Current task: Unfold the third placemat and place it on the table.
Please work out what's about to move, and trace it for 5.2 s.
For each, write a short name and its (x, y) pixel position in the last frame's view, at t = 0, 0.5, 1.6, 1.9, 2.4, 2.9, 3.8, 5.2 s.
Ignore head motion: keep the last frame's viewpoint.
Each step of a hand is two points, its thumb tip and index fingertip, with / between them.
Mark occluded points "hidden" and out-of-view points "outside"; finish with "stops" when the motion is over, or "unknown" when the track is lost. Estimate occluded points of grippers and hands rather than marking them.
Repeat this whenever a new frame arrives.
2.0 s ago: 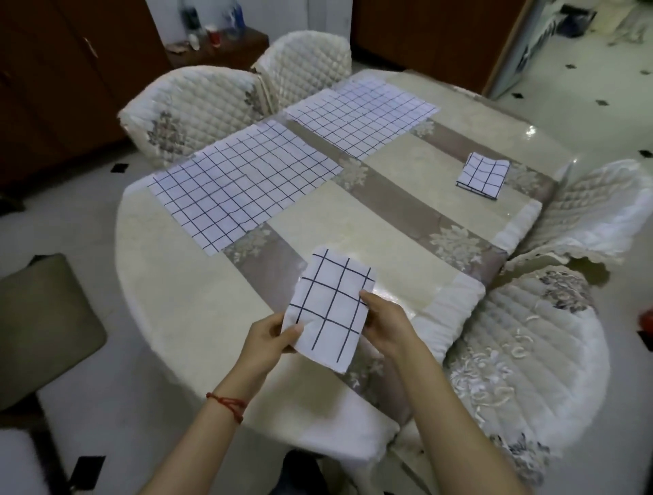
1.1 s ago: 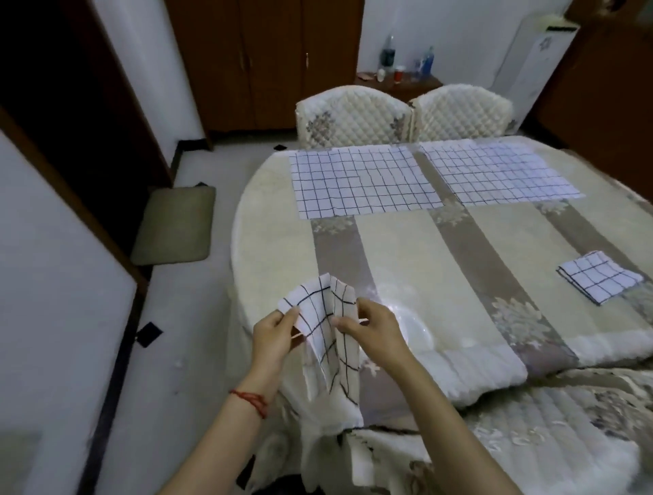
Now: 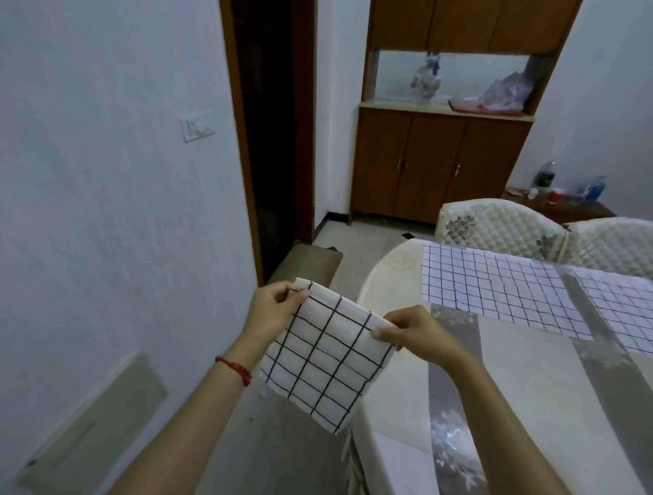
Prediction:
white grid-pattern placemat: (326, 355) (336, 351) (334, 390) (303, 354) (359, 404) (337, 392) (343, 366) (645, 370)
left hand: (307, 289)/(312, 289) (318, 315)/(324, 329) (334, 311)/(331, 320) (281, 263)/(285, 268) (341, 324)/(339, 341) (319, 322)/(328, 330) (276, 286)/(281, 289) (484, 325)/(484, 324)
right hand: (368, 330)/(377, 343) (323, 330)/(347, 342) (354, 324)/(361, 333) (377, 335)/(390, 353) (334, 328)/(355, 339) (337, 327)/(332, 336) (423, 291)/(418, 304) outside

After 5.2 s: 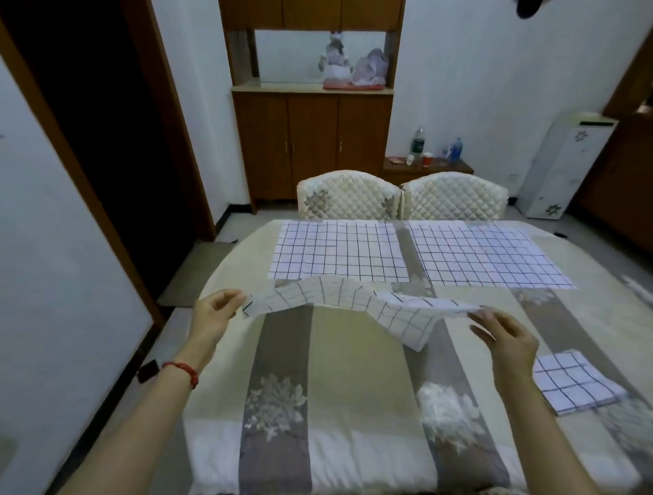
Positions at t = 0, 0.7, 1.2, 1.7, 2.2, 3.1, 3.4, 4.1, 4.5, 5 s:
white grid-pattern placemat: (357, 303) (347, 364) (349, 362) (345, 360) (342, 359) stops
left hand: (244, 294)/(246, 294) (246, 390)/(249, 391) (261, 349)/(246, 351) (263, 337)/(257, 345) (257, 347)/(250, 351) (342, 362)/(333, 348) (343, 361)/(334, 344) (345, 357)/(335, 345) stops
right hand: (483, 307)/(479, 308) (467, 410)/(455, 401) (444, 344)/(440, 359) (429, 338)/(429, 346) (426, 341)/(426, 342) (412, 313)/(422, 325) (413, 312)/(414, 313) (424, 336)/(428, 347) (425, 331)/(427, 335) (352, 347)/(352, 339)

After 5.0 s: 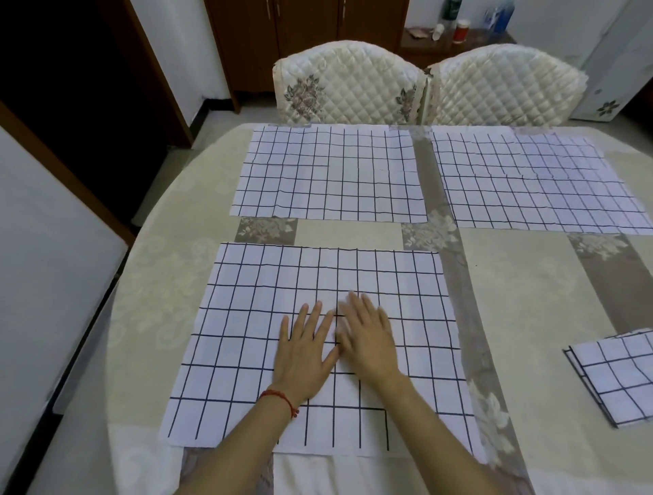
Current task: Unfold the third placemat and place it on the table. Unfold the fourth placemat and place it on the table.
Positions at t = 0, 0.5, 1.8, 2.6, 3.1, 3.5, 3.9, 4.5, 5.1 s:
white grid-pattern placemat: (619, 377) (619, 377) (619, 377) (619, 377) (615, 374) (619, 386) outside (645, 391) outside
left hand: (336, 339)/(323, 314) (329, 324)/(316, 301) (342, 348)/(334, 325) (441, 369)/(429, 340) (591, 369)/(566, 362) (596, 374)/(615, 386) outside outside outside
right hand: (341, 325)/(343, 309) (380, 326)/(389, 297) (362, 337)/(370, 312) (620, 397)/(629, 380) outside outside outside outside outside

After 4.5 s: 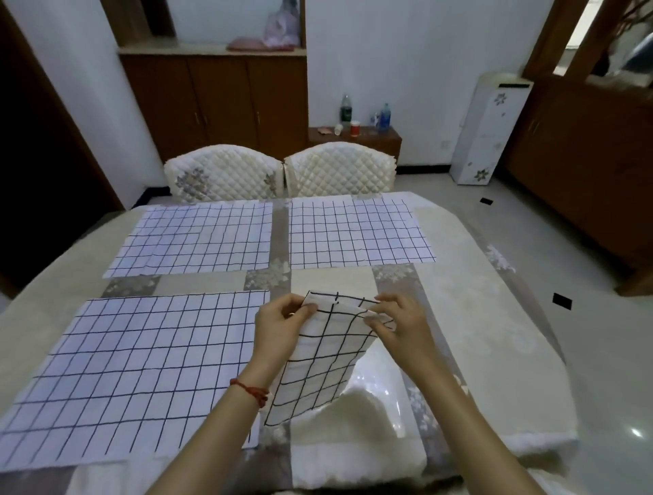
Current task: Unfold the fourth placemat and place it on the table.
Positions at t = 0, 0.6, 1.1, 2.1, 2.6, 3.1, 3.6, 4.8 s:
white grid-pattern placemat: (321, 352) (354, 338) (263, 367) (238, 370) (219, 400) (220, 392) (249, 348) (364, 229)
left hand: (314, 304)/(314, 307) (289, 334)/(246, 304) (147, 334)/(156, 357) (132, 309)/(111, 278) (123, 305)/(127, 302) (45, 316)/(58, 310) outside (262, 182)/(257, 180)
right hand: (363, 316)/(367, 315) (325, 297)/(322, 288) (247, 331)/(291, 315) (143, 301)/(201, 297) (147, 303)/(165, 307) (174, 279)/(203, 284) (306, 201)/(305, 207) (473, 169)/(473, 168)

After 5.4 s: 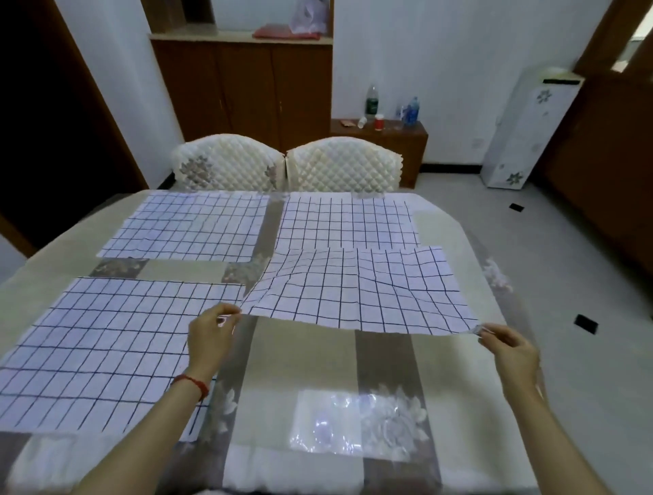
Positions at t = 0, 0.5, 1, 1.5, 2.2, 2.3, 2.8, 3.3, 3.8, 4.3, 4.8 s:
white grid-pattern placemat: (359, 289) (349, 324) (349, 338) (348, 342) (347, 355) stops
left hand: (238, 315)/(241, 313) (237, 378)/(239, 380) (234, 380)/(233, 387) (239, 387)/(235, 391) (237, 395)/(227, 405) (241, 392)/(225, 386) (339, 341)/(331, 321) (368, 330)/(370, 313) (353, 344)/(349, 335) (336, 346)/(325, 330) (337, 346)/(327, 326)
right hand: (478, 334)/(480, 328) (469, 386)/(464, 377) (477, 391)/(473, 384) (460, 394)/(459, 406) (464, 409)/(471, 416) (462, 397)/(476, 401) (352, 347)/(353, 329) (369, 348)/(377, 335) (369, 349)/(376, 333) (345, 330)/(348, 312) (383, 360)/(390, 339)

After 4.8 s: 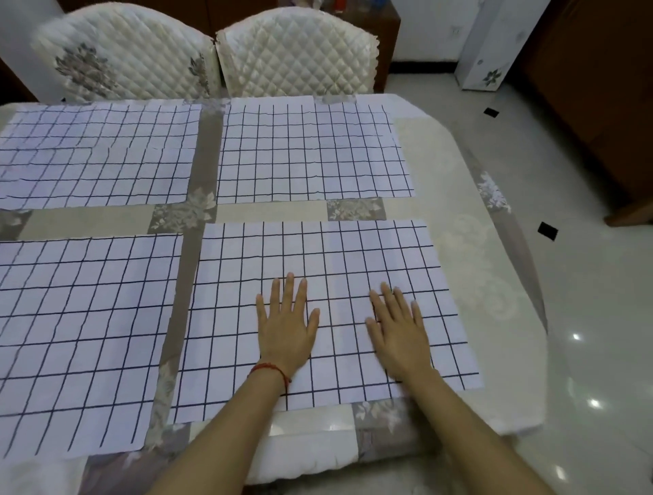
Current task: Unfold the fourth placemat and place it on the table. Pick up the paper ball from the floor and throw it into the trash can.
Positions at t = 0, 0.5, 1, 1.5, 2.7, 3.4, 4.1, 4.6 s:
small white paper ball: hidden hidden (440, 241) (440, 241) (440, 241) (440, 241) (440, 241) (450, 218)
left hand: (315, 305)/(299, 278) (382, 336)/(370, 313) outside (632, 447)/(648, 465) (533, 216)/(534, 222) (474, 159)/(473, 165) (423, 233)/(425, 236) (431, 220)/(434, 221)
right hand: (373, 315)/(378, 287) (535, 384)/(532, 361) outside outside (633, 185)/(622, 191) (528, 174)/(523, 177) (444, 242)/(438, 238) (449, 215)/(446, 217)

